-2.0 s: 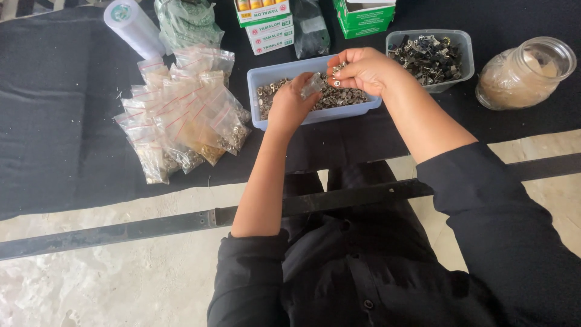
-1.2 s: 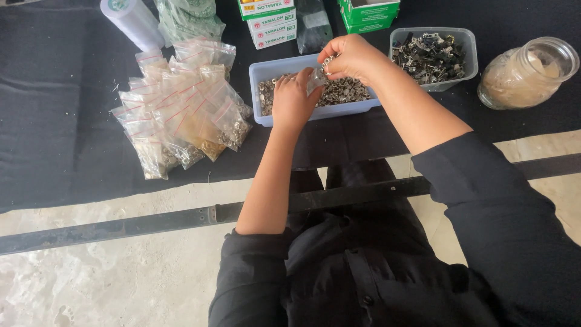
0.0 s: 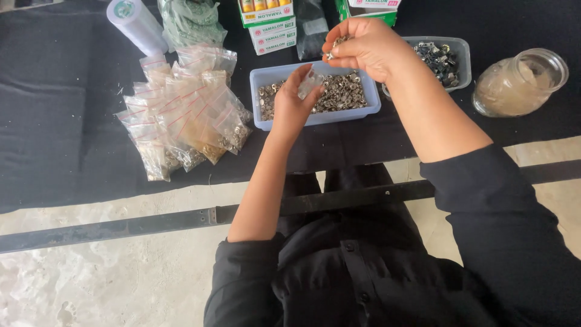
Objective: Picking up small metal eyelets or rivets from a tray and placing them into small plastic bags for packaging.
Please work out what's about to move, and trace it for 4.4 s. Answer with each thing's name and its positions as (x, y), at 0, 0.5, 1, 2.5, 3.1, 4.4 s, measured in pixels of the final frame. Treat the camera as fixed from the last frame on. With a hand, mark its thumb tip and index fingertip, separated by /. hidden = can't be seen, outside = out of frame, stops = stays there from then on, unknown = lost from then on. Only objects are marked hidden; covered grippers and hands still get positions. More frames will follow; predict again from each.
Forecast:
small clear zip bag: (310, 84) (315, 84) (315, 85) (314, 89) (314, 90) (294, 82)
handful of metal eyelets: (338, 45) (329, 57) (329, 63) hidden hidden hidden
left hand: (322, 89)/(311, 66) (327, 90)/(314, 71) (326, 91)/(311, 73) (326, 93)/(311, 77) (325, 95)/(312, 77) (305, 80)/(290, 67)
right hand: (329, 51)/(327, 44) (323, 69)/(316, 64) (326, 73)/(315, 69) (320, 71)/(309, 74) (310, 72)/(315, 76) (339, 101)/(329, 99)

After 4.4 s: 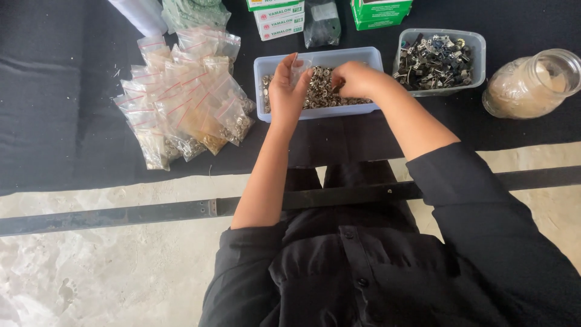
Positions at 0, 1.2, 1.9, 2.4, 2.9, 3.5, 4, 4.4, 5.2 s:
small clear zip bag: (299, 72) (308, 76) (309, 72) (308, 73) (308, 74) (307, 74) (306, 75) (307, 75) (317, 90)
handful of metal eyelets: (335, 86) (340, 61) (320, 53) (318, 57) (315, 56) (320, 52) hidden hidden hidden
left hand: (310, 71)/(295, 56) (319, 79)/(307, 61) (318, 79)/(306, 62) (319, 80)/(306, 62) (318, 80)/(305, 63) (318, 80)/(304, 63) (317, 80)/(304, 64) (318, 80)/(305, 65) (301, 67)/(307, 49)
right hand: (343, 94)/(333, 90) (337, 65)/(334, 58) (322, 62)/(309, 60) (320, 63)/(309, 60) (320, 64)/(305, 58) (318, 61)/(302, 62) (318, 60)/(296, 65) (314, 53)/(292, 57) (319, 71)/(314, 67)

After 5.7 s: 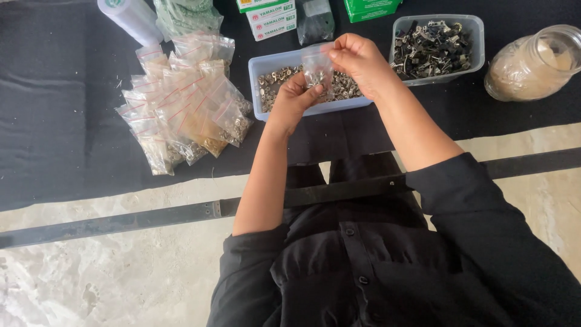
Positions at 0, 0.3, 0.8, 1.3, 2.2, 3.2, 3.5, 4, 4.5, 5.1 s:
small clear zip bag: (318, 74) (324, 75) (330, 127) (215, 171) (145, 152) (137, 151) stops
small clear zip bag: hidden hidden hidden hidden hidden hidden hidden hidden (571, 35) (401, 123)
left hand: (322, 87)/(326, 75) (326, 92)/(328, 80) (329, 120)/(333, 116) (204, 169)/(211, 161) (129, 143)/(119, 134) (298, 177)/(269, 145) (296, 175)/(273, 146) (298, 178)/(279, 151) (298, 178)/(280, 153) (382, 188)/(361, 136)
right hand: (330, 54)/(335, 55) (338, 66)/(342, 66) (341, 111)/(343, 105) (360, 148)/(359, 141) (362, 148)/(357, 141) (366, 145)/(368, 140) (558, 73)/(556, 67) (546, 40)/(550, 50) outside (412, 131)/(411, 123)

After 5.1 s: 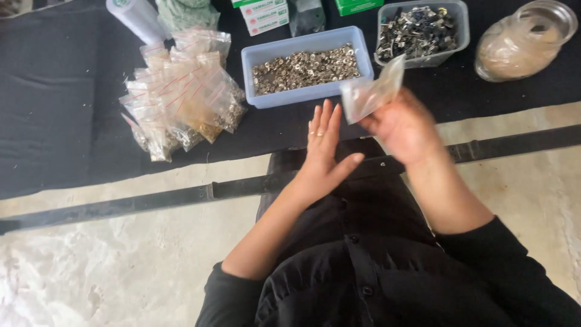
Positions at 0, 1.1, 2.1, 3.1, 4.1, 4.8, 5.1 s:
small clear zip bag: (372, 90) (326, 173) (310, 187) (295, 177) (265, 59) (293, 68) (292, 69)
left hand: (362, 159)/(339, 109) (342, 192)/(337, 164) (334, 196)/(338, 181) (292, 170)/(308, 159) (269, 47)/(265, 39) (305, 77)/(298, 56) (309, 80)/(297, 60)
right hand: (383, 97)/(382, 89) (342, 188)/(332, 179) (324, 193)/(317, 185) (311, 81)/(312, 84) (317, 63)/(309, 56) (302, 80)/(300, 72) (298, 70)/(300, 72)

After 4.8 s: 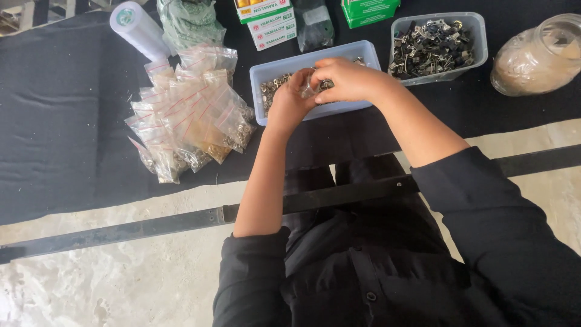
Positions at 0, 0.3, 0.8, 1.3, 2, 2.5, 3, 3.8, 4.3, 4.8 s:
small clear zip bag: (308, 88) (307, 89) (310, 83) (312, 83) (310, 84) (308, 78) (288, 69) (310, 75) stops
handful of metal eyelets: hidden hidden hidden hidden hidden hidden hidden (340, 75) (330, 56) (322, 53)
left hand: (321, 98)/(313, 76) (324, 99)/(311, 78) (311, 91)/(311, 81) (310, 86)/(308, 73) (319, 90)/(311, 73) (317, 84)/(309, 65) (296, 68)/(286, 53) (313, 84)/(305, 63) stops
right hand: (318, 101)/(315, 93) (314, 91)/(316, 92) (320, 80)/(321, 82) (322, 77)/(326, 85) (322, 91)/(313, 87) (326, 62)/(320, 62) (307, 108)/(304, 80) (338, 76)/(335, 68) (330, 58)/(323, 49) (319, 60)/(312, 50)

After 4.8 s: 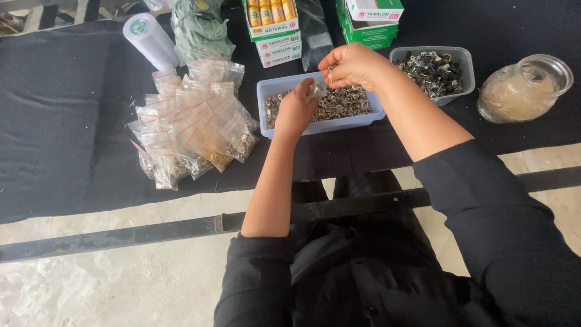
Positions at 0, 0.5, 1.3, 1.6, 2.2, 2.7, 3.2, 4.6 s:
right hand: (327, 78)/(321, 69) (326, 78)/(320, 72) (327, 76)/(320, 71) (326, 76)/(319, 69) (328, 79)/(316, 74) (321, 74)/(312, 69) (333, 122)/(333, 107) (330, 78)/(320, 72)

